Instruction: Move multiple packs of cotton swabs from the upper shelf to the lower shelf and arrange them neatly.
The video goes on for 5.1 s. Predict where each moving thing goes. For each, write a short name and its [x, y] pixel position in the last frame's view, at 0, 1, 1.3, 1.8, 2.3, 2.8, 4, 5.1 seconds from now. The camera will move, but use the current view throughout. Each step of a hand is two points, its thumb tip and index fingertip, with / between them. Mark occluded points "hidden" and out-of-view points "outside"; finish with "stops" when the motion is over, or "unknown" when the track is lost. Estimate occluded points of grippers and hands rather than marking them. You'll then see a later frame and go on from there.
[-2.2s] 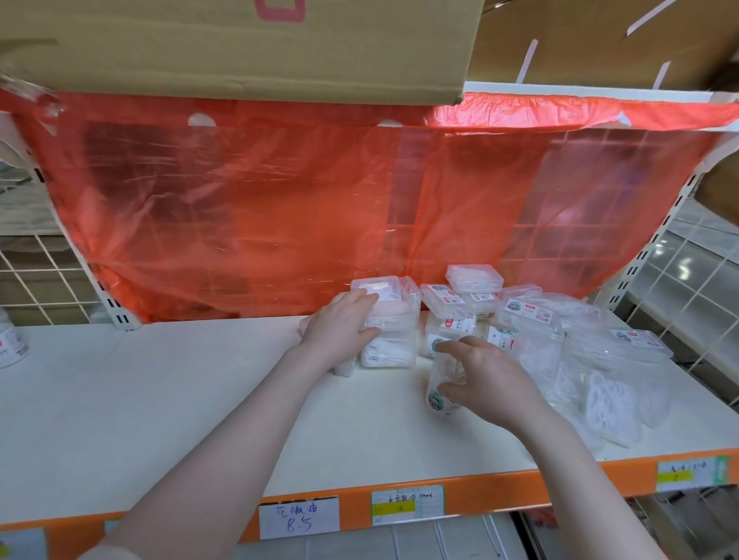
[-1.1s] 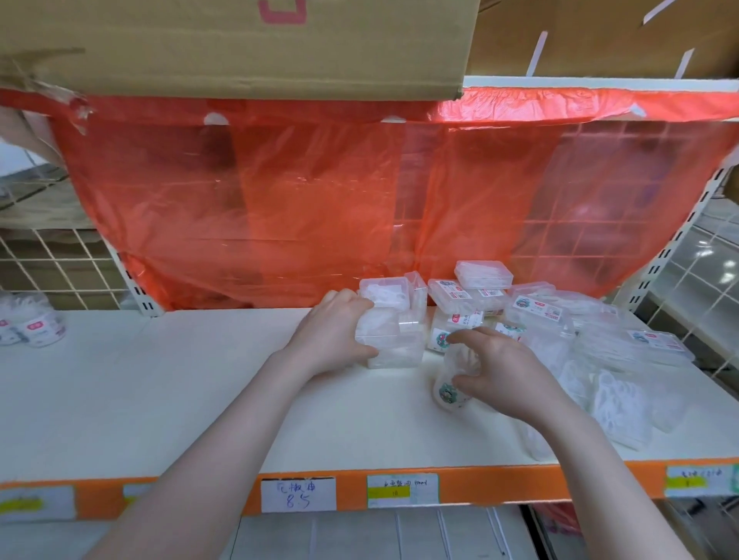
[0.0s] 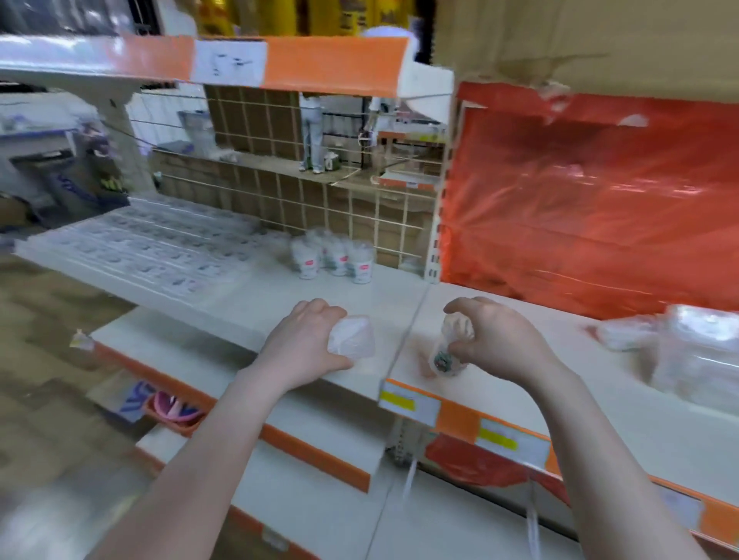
round clear cotton swab jar: [450, 346] [333, 260] [329, 267] [332, 265] [329, 263] hidden [325, 263] [325, 263]
clear rectangular cotton swab box: [350, 338] [269, 258] [263, 253] [257, 254] [249, 252] [198, 246] [202, 238] [229, 223]
left hand: [356, 358]/[351, 313] [277, 275]/[275, 244] [270, 272]/[272, 244] [262, 271]/[267, 242] [255, 269]/[259, 239] [208, 263]/[218, 231] [212, 252]/[220, 248] [241, 245]/[263, 225]
right hand: [453, 343]/[441, 303] [337, 254]/[323, 231] [331, 260]/[317, 239] [327, 258]/[323, 242] [323, 253]/[324, 243] [284, 267]/[285, 251] [268, 286]/[278, 286] [264, 276]/[277, 282]

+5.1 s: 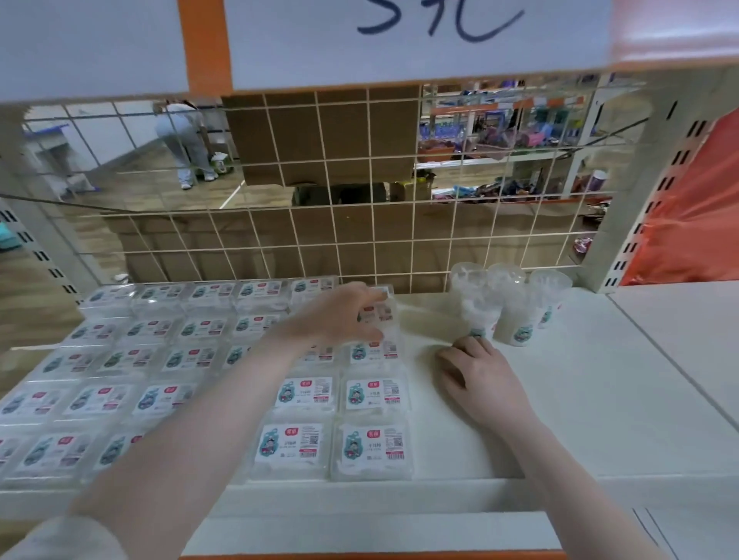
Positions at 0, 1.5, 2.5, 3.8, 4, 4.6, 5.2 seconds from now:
clear rectangular cotton swab box: [372, 311] [374, 287] [355, 301] hidden hidden hidden hidden
left hand: [385, 333]/[388, 290] [373, 296]/[378, 277] [350, 419]/[341, 382] outside outside outside outside
right hand: [447, 369]/[446, 366] [450, 368]/[449, 370] [571, 495]/[583, 465] outside outside outside outside

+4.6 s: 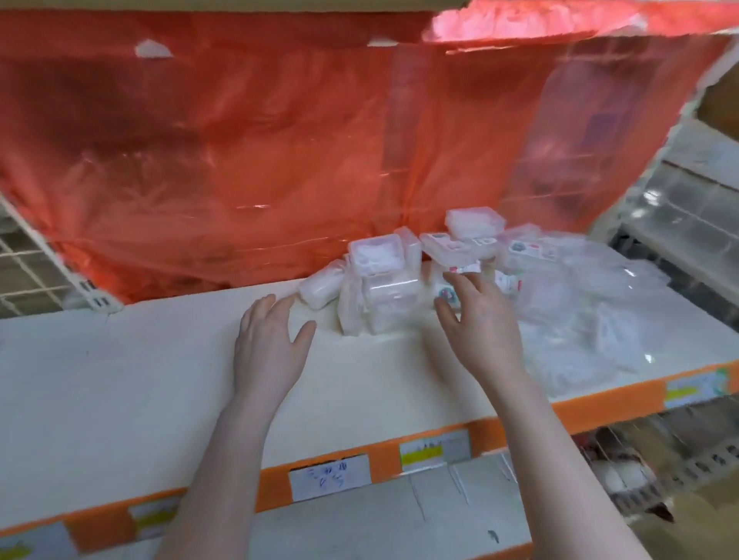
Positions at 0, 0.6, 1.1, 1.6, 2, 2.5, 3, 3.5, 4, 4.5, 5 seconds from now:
clear rectangular cotton swab box: [376, 255] [372, 255] [369, 264] [390, 271] [403, 284] [404, 281] [405, 281] [403, 284] [403, 285] [411, 278] [344, 318]
clear rectangular cotton swab box: [350, 304] [350, 304] [350, 304] [350, 304] [350, 304] [354, 309] [350, 305] [334, 322] [341, 317] [326, 322] [239, 376]
left hand: [308, 320]/[288, 297] [273, 328]/[243, 308] [275, 323]/[248, 303] [302, 311]/[283, 293] [337, 302]/[324, 288] [344, 300]/[341, 286] [356, 304]/[347, 281] [316, 316]/[314, 296] [355, 327]/[332, 311] [332, 332]/[311, 304] [256, 396]/[218, 362]
right hand: [441, 301]/[447, 280] [380, 248]/[372, 225] [381, 266]/[368, 242] [405, 284]/[393, 262] [407, 301]/[395, 272] [408, 296]/[393, 278] [408, 295]/[395, 273] [408, 298]/[392, 257] [406, 298]/[394, 256] [418, 290]/[408, 248] [352, 335]/[340, 284]

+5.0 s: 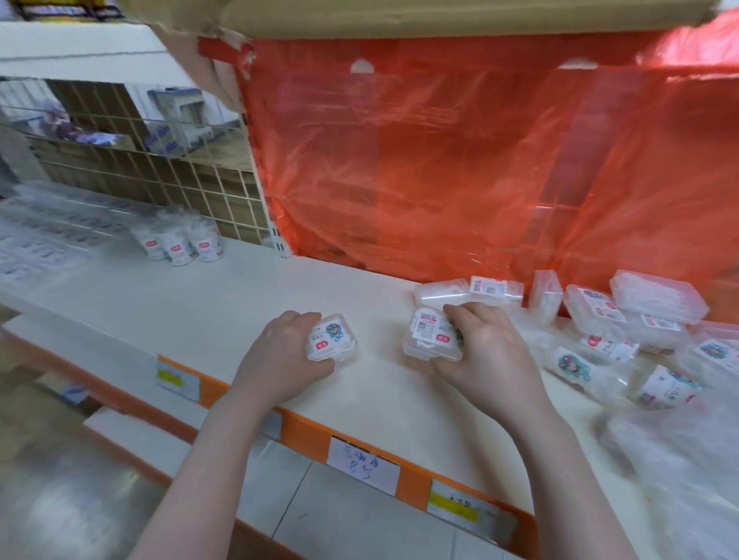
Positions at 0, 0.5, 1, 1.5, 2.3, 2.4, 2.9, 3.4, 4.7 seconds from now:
clear rectangular cotton swab box: [434, 334] [184, 334] [33, 292] [31, 236] outside outside outside outside outside
clear rectangular cotton swab box: [329, 339] [78, 346] outside outside outside outside outside outside outside
left hand: [330, 361]/[321, 322] [70, 369]/[94, 337] outside outside outside outside outside outside outside
right hand: [431, 352]/[442, 299] [193, 355]/[211, 303] [41, 313]/[64, 274] [38, 249]/[58, 226] outside/[11, 209] outside outside/[2, 192] outside/[10, 197] outside

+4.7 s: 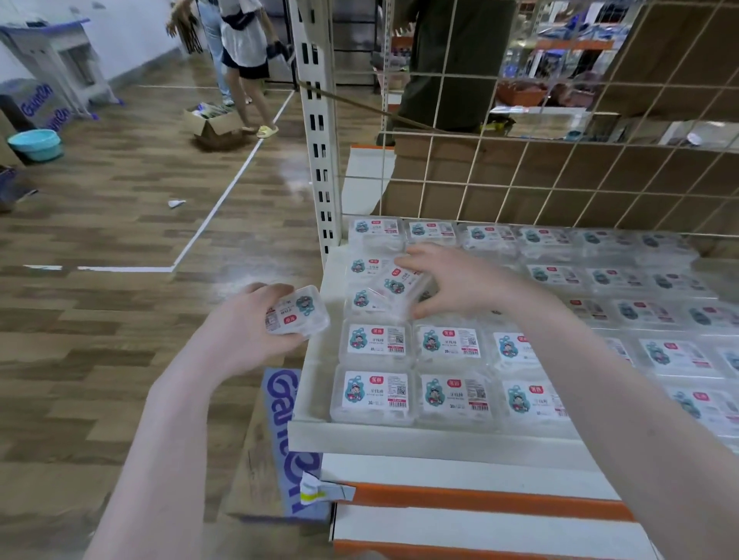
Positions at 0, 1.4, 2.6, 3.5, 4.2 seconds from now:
clear rectangular cotton swab box: [401, 285] [377, 257] [367, 256] stops
clear rectangular cotton swab box: [296, 313] [284, 311] [447, 307] [470, 302] [454, 270]
left hand: [305, 328]/[293, 278] [291, 326]/[286, 276] [453, 325]/[439, 273] [497, 326]/[478, 272] [476, 283]/[471, 250]
right hand: [403, 312]/[389, 254] [380, 267]/[383, 242] [550, 291]/[549, 270] [548, 295]/[544, 276] [547, 293]/[542, 274]

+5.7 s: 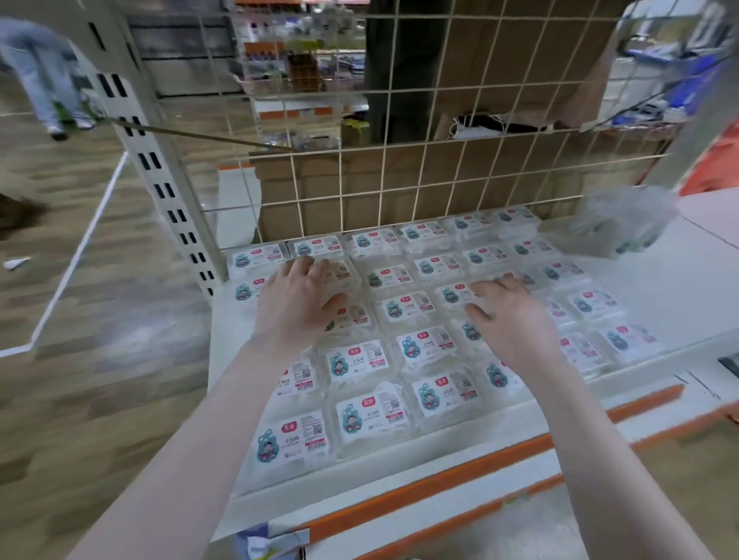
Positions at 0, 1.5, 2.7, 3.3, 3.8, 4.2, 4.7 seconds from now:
left hand: [344, 288]/[325, 261] outside outside outside outside outside outside
right hand: [472, 303]/[472, 284] outside outside outside outside stops

